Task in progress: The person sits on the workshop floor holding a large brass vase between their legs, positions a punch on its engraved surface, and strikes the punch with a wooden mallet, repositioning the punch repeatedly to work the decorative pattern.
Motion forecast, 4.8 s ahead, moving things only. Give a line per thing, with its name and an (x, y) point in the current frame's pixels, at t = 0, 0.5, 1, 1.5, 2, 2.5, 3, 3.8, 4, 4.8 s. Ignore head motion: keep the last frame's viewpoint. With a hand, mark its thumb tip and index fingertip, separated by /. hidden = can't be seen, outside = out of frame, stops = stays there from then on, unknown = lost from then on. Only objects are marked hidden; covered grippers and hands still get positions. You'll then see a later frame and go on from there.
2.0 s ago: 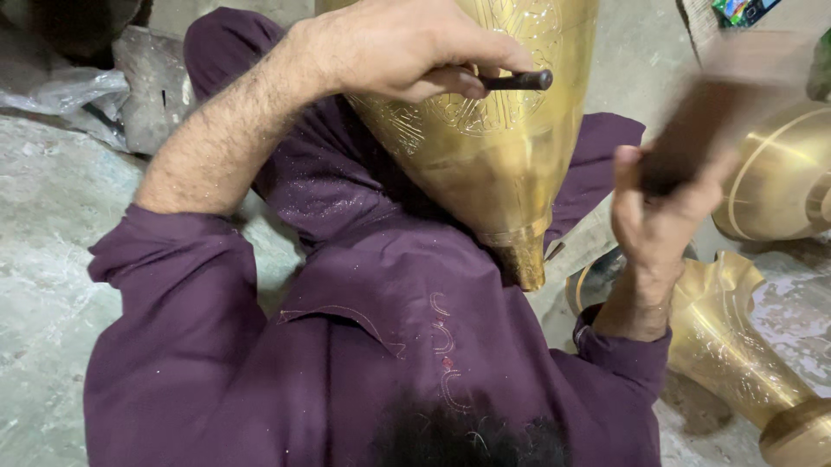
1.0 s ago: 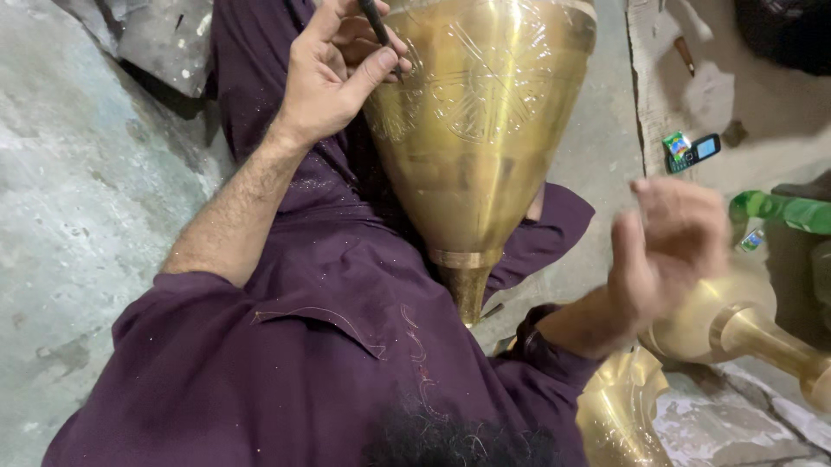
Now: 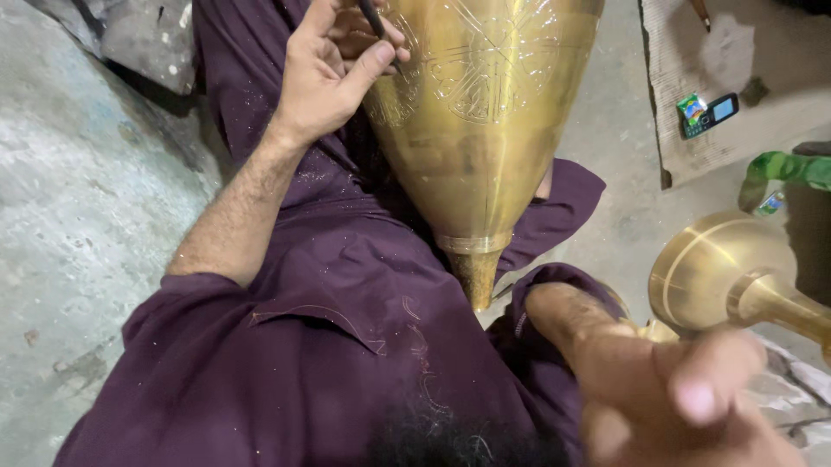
dark metal punch: (374, 23) (472, 37) (491, 82) (493, 128) (511, 111) (502, 122) (481, 69) (421, 50) (436, 58) (492, 88)
wooden block mallet: hidden hidden (650, 187) (589, 231) (546, 177) (573, 228) (589, 142) outside outside (589, 156)
left hand: (391, 47)/(380, 3) (450, 66)/(471, 21) (459, 96)/(504, 75) (457, 119)/(497, 132) (468, 113)/(522, 109) (464, 119)/(504, 121) (459, 80)/(499, 54) (435, 78)/(421, 37) (433, 77)/(423, 41) (461, 90)/(507, 80)
right hand: (691, 437)/outside (519, 113)/(552, 82) (557, 219)/(644, 206) (523, 225)/(586, 235) (525, 223)/(573, 193) (538, 236)/(606, 233) (599, 201)/(630, 154) (621, 19)/outside (559, 25)/outside (584, 197)/(632, 177)

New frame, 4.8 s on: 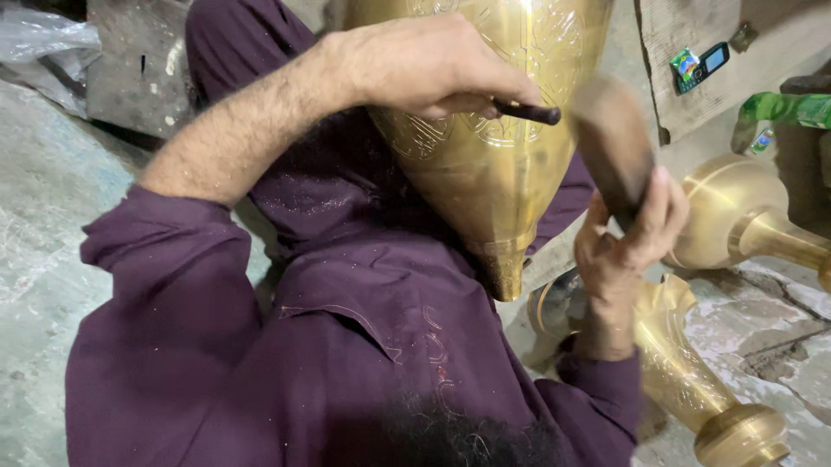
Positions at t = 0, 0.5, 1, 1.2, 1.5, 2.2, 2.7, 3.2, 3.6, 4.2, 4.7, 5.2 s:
dark metal punch: (526, 112) (544, 129) (535, 140) (532, 133) (511, 96) (446, 96) (484, 107) (527, 120) (521, 59) (438, 81) (437, 83) (456, 86)
wooden block mallet: (615, 153) (562, 184) (617, 213) (599, 186) (678, 112) (561, 60) (563, 73) (599, 146) (603, 180) (588, 60) (566, 55) (545, 53)
left hand: (492, 115)/(543, 104) (503, 139)/(575, 124) (497, 144)/(542, 138) (495, 136)/(551, 130) (486, 119)/(518, 85) (462, 117)/(446, 87) (472, 115)/(468, 92) (503, 133)/(553, 113) (500, 95)/(531, 56) (457, 100)/(433, 60) (456, 101)/(429, 64) (465, 95)/(443, 55)
right hand: (611, 189)/(666, 174) (547, 221)/(590, 186) (569, 230)/(633, 225) (582, 220)/(635, 200) (661, 188)/(685, 138) (678, 126)/(601, 46) (674, 133)/(635, 62) (615, 197)/(677, 180) (574, 220)/(623, 190) (688, 131)/(647, 63) (685, 132)/(633, 68) (665, 137)/(612, 81)

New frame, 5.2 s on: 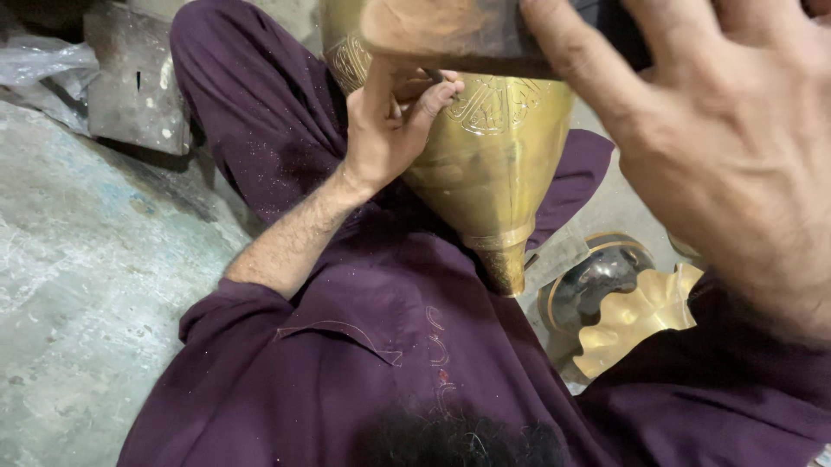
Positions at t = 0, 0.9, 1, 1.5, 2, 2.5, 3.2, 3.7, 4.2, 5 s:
dark metal punch: (436, 78) (509, 85) (509, 91) (522, 117) (519, 120) (519, 113) (506, 93) (446, 34) (407, 72) (479, 49)
wooden block mallet: (513, 32) (630, 104) (587, 112) (600, 173) (647, 205) (641, 189) (685, 177) (562, 95) (479, 3) (596, 35)
left hand: (446, 86)/(420, 47) (483, 102)/(530, 66) (481, 112)/(529, 81) (482, 127)/(541, 116) (478, 127)/(532, 118) (477, 120)/(536, 114) (474, 107)/(527, 85) (452, 67)/(465, 14) (430, 91)/(395, 51) (464, 84)/(482, 35)
right hand: (647, 110)/(582, 54) (637, 150)/(688, 111) (614, 168)/(660, 129) (568, 207)/(627, 182) (572, 216)/(637, 193) (561, 210)/(639, 192) (599, 200)/(667, 173) (597, 152)/(619, 93) (634, 90)/(575, 42) (663, 122)/(662, 48)

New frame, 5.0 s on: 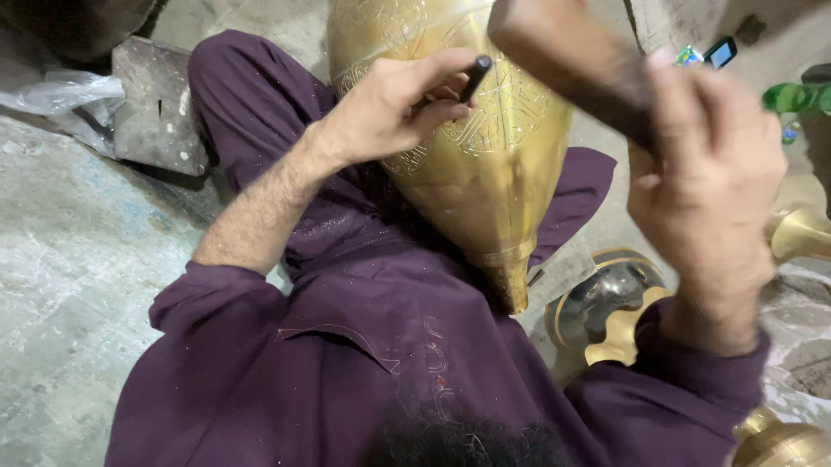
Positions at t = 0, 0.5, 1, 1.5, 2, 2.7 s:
dark metal punch: (474, 80) (524, 105) (520, 112) (505, 105) (490, 83) (500, 77)
wooden block mallet: (584, 67) (593, 158) (637, 177) (581, 129) (604, 99) (663, 89)
left hand: (460, 112)/(476, 68) (489, 125)/(543, 94) (485, 129)/(536, 105) (480, 124)/(528, 92) (462, 109)/(498, 65) (478, 103)/(503, 60)
right hand: (653, 149)/(645, 82) (590, 210)/(635, 169) (604, 191)/(685, 173) (607, 183)/(658, 152) (632, 164)/(659, 106) (638, 133)/(716, 80)

